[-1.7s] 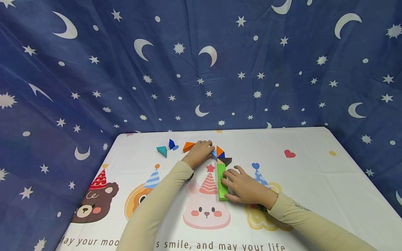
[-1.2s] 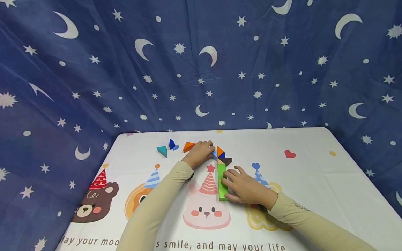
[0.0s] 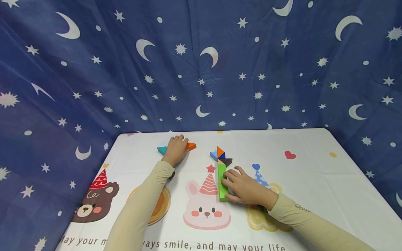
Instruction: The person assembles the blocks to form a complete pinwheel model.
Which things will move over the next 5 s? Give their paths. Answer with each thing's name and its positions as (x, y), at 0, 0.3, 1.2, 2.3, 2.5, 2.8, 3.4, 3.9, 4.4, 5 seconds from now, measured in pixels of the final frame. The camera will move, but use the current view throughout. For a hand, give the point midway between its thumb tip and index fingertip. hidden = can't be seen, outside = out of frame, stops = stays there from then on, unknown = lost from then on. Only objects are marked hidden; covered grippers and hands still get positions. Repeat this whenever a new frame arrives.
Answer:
orange triangular block: (191, 146) (192, 148) (206, 159) (211, 157) stops
left hand: (187, 145) (189, 147) (204, 157) (209, 155) stops

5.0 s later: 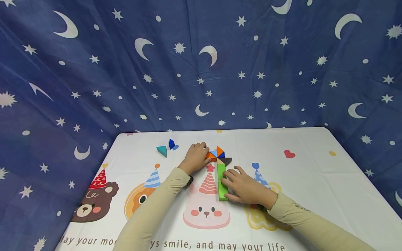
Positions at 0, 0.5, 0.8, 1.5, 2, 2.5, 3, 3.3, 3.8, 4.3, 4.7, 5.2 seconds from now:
dark blue triangular block: (171, 144) (171, 144) (171, 144) (171, 144) (171, 144) (171, 144) (172, 142) (173, 143) (180, 149) (189, 160) (197, 168) (206, 172)
left hand: (209, 155) (209, 155) (209, 155) (208, 155) (187, 141) (172, 138) (171, 140) (173, 141) (181, 148) (189, 160) (197, 168) (206, 172)

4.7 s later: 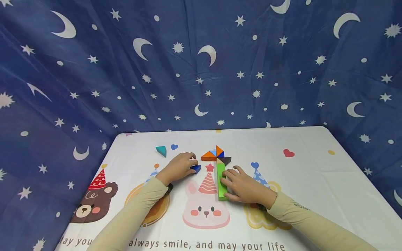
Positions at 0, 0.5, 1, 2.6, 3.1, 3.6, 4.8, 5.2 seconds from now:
dark blue triangular block: (196, 168) (205, 172) (203, 173) stops
teal triangular block: (161, 150) (161, 150) (161, 150) (163, 150) (161, 149) (163, 150) (188, 178) (200, 187)
left hand: (196, 168) (206, 172) (204, 173) (166, 149) (159, 150) (161, 150) (186, 178) (198, 188)

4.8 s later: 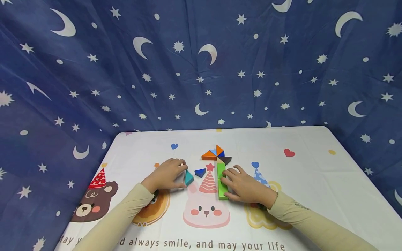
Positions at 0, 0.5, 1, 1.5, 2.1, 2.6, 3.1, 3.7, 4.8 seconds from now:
teal triangular block: (188, 178) (200, 187) (204, 181) (203, 176) (210, 170) (211, 168) (212, 167) stops
left hand: (187, 178) (198, 188) (202, 181) (200, 176) (207, 170) (209, 167) (208, 163) stops

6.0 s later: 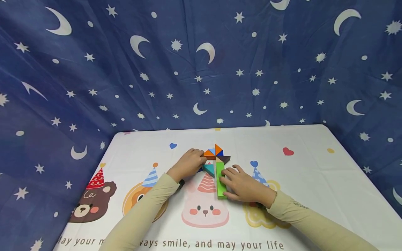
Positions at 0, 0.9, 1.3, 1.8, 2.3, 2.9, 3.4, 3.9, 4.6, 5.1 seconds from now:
left hand: (203, 165) (206, 173) (208, 174) (205, 172) (206, 171) (210, 167) (210, 166) (210, 165) (208, 163) (207, 162)

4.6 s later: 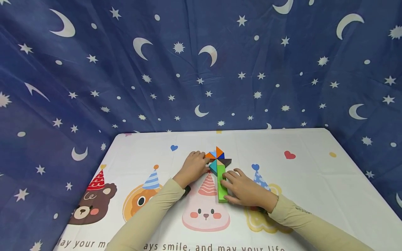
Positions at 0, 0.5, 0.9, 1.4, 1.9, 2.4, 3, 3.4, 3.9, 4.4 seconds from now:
dark blue triangular block: hidden hidden (197, 171) (197, 170) (198, 167) (198, 165) (199, 163) (201, 164) (206, 164) (210, 162)
left hand: (209, 165) (208, 165) (199, 166) (195, 170) (194, 165) (196, 163) (197, 161) (197, 165) (202, 167) (205, 167)

